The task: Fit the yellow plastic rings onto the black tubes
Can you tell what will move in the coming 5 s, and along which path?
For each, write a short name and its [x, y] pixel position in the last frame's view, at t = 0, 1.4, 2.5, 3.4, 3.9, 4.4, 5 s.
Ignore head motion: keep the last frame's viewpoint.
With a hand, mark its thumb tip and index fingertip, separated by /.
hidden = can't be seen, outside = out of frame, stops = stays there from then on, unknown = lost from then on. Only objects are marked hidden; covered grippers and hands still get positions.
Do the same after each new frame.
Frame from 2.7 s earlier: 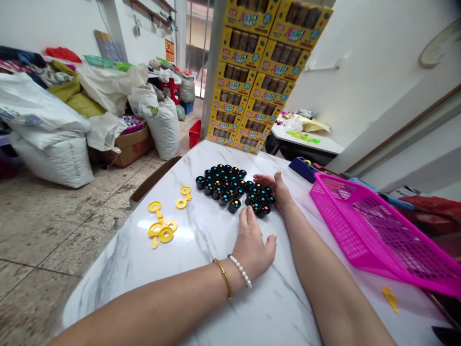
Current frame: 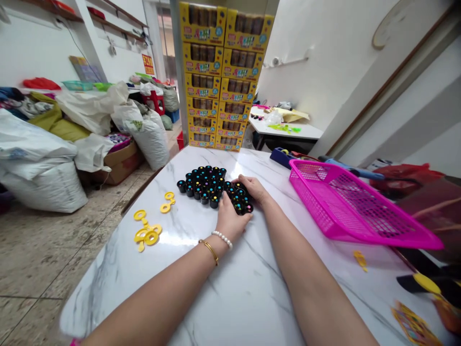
bunch of black tubes: [238, 197] [246, 208] [250, 210] [249, 216] [252, 220] [248, 219] [248, 219]
left hand: [251, 215]/[228, 190] [259, 223]/[239, 199] [258, 233]/[235, 192] [260, 237]/[240, 203] [267, 239]/[239, 205] unknown
right hand: [238, 176]/[232, 183] [236, 190]/[234, 191] [248, 186]/[241, 187] [237, 197]/[231, 197] [242, 200]/[234, 197] [262, 178]/[254, 182] [139, 236]/[144, 227]

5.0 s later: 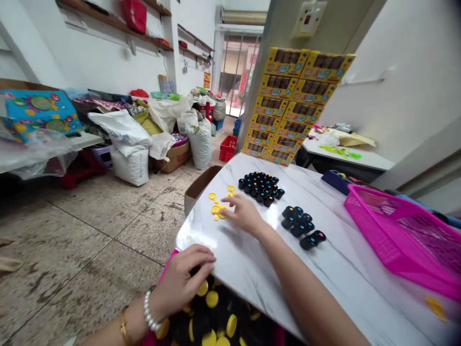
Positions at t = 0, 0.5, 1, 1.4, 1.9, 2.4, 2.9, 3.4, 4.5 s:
yellow plastic ring: [224, 210] [266, 241] [331, 279] [327, 280] [280, 249] [282, 254] stops
black tube with blue center: hidden hidden [288, 217] [278, 240] [274, 248] [276, 256] [274, 249] stops
left hand: [208, 264]/[216, 261] [230, 221]/[229, 210] [294, 227]/[289, 215] [284, 247]/[282, 236] [282, 261]/[281, 254] [286, 247]/[278, 257] [282, 259]/[280, 259] [282, 261]/[282, 259] [284, 262]/[282, 263]
right hand: [225, 207]/[226, 202] [268, 237]/[260, 232] [335, 276]/[333, 269] [329, 275]/[325, 272] [282, 243]/[282, 243] [282, 243]/[285, 248] [292, 245]/[283, 242] [281, 247]/[277, 243] [288, 256]/[285, 248]

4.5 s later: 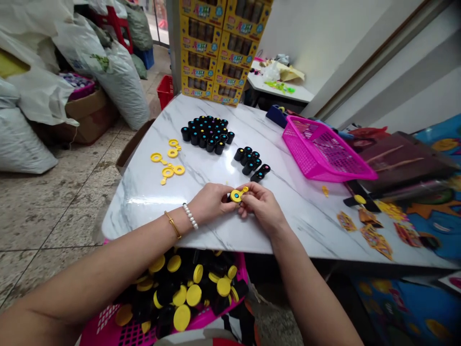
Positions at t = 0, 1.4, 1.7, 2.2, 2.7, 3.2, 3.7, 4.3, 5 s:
yellow plastic ring: [236, 196] [235, 197] [158, 271] hidden hidden hidden hidden hidden hidden
black tube with blue center: [230, 197] [229, 198] [144, 277] hidden hidden hidden hidden hidden hidden
pink basket of capped tubes: [175, 291] [175, 291] [175, 291] [164, 304] [168, 336] [168, 305] stops
yellow plastic ring: [168, 172] [168, 172] [168, 172] [168, 172] [168, 172] [168, 172] [168, 172] [166, 172] [195, 196]
left hand: [239, 204]/[237, 205] [240, 207]/[233, 204] [165, 285]/[172, 255] [89, 295]/[84, 260] [86, 317]/[88, 282] outside/[166, 336] [145, 301]/[157, 282] [171, 184]/[167, 174] [190, 193]/[197, 190]
right hand: [242, 198]/[239, 191] [236, 201]/[238, 198] [263, 297]/[261, 289] [237, 284]/[237, 289] [242, 318]/[235, 301] [243, 324]/[250, 283] [202, 291]/[184, 276] [233, 220]/[228, 218] [208, 215]/[201, 192]

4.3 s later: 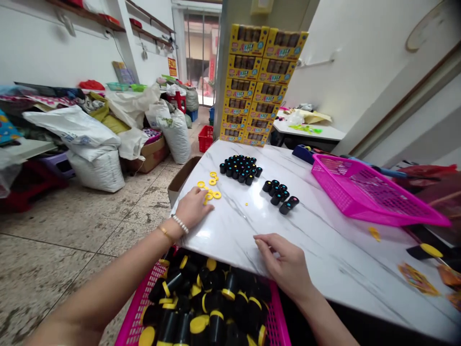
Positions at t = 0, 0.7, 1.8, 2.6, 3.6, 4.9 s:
yellow plastic ring: [208, 196] [229, 217] [286, 243] [265, 237] [265, 232] [231, 297]
black tube with blue center: hidden hidden [263, 237] [258, 238] [262, 236] [220, 298]
left hand: [212, 205]/[210, 197] [227, 214]/[232, 213] [266, 243]/[268, 236] [267, 246]/[264, 243] [271, 238]/[269, 235] [224, 209]/[226, 201]
right hand: [264, 240]/[260, 238] [242, 233]/[236, 213] [286, 241]/[279, 239] [263, 230]/[268, 232] [269, 232]/[273, 231] [239, 318]/[225, 290]

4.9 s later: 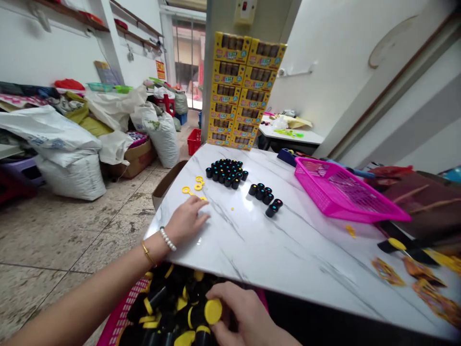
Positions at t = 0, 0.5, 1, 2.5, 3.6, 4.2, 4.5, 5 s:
yellow plastic ring: [203, 200] [249, 235] [249, 240] [244, 239] [246, 245] hidden hidden hidden
black tube with blue center: [272, 210] [272, 210] [271, 207] [238, 240] [240, 246] hidden hidden hidden
yellow plastic ring: [186, 189] [186, 189] [186, 189] [186, 189] [186, 189] [186, 189] [199, 208] [246, 224]
left hand: [208, 215]/[210, 206] [244, 230]/[244, 232] [279, 215]/[270, 203] [247, 251]/[240, 244] [245, 253]/[245, 246] [192, 218]/[196, 207] [199, 207]/[198, 210] [244, 224]/[243, 227]
right hand: [221, 333]/[206, 304] [253, 226]/[252, 224] [255, 241]/[250, 235] [242, 230]/[248, 234] [243, 239]/[246, 242] [249, 244]/[249, 250] [252, 240]/[250, 245] [254, 226]/[251, 219]

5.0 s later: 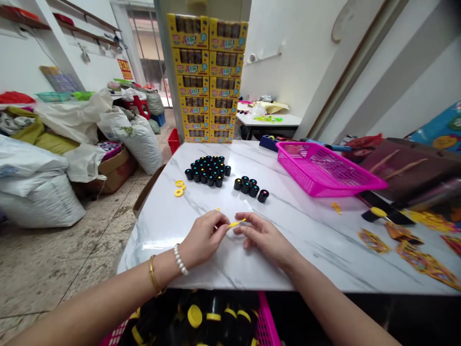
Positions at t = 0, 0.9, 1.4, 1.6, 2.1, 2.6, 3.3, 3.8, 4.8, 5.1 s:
yellow plastic ring: [233, 225] [257, 219] [244, 240] [245, 237] [246, 241] [245, 242] [205, 327] hidden hidden hidden
black tube with pink center: [263, 195] [247, 231] [239, 241] [240, 239] [243, 244] [239, 243] [195, 332] hidden hidden hidden
yellow plastic ring: [179, 192] [179, 192] [179, 192] [179, 192] [179, 192] [179, 192] [179, 192] [180, 193] [261, 204] [260, 225]
black tube with blue center: hidden [254, 191] [254, 191] [254, 191] [254, 191] [254, 191] [254, 191] [254, 191] [250, 194] [243, 233]
left hand: [229, 226]/[230, 230] [254, 238]/[249, 234] [250, 248]/[245, 245] [252, 248]/[245, 247] [246, 235]/[246, 250] [250, 251]/[249, 249] [209, 342]/[208, 321] [182, 206]/[179, 198] [258, 200]/[250, 196] [250, 240]/[244, 235]
right hand: [241, 226]/[238, 218] [261, 212]/[262, 220] [245, 230]/[249, 233] [245, 229]/[251, 233] [246, 231]/[252, 236] [243, 232]/[249, 237] [212, 322]/[208, 319] [211, 224]/[215, 231] [259, 198]/[255, 195] [256, 220]/[257, 217]

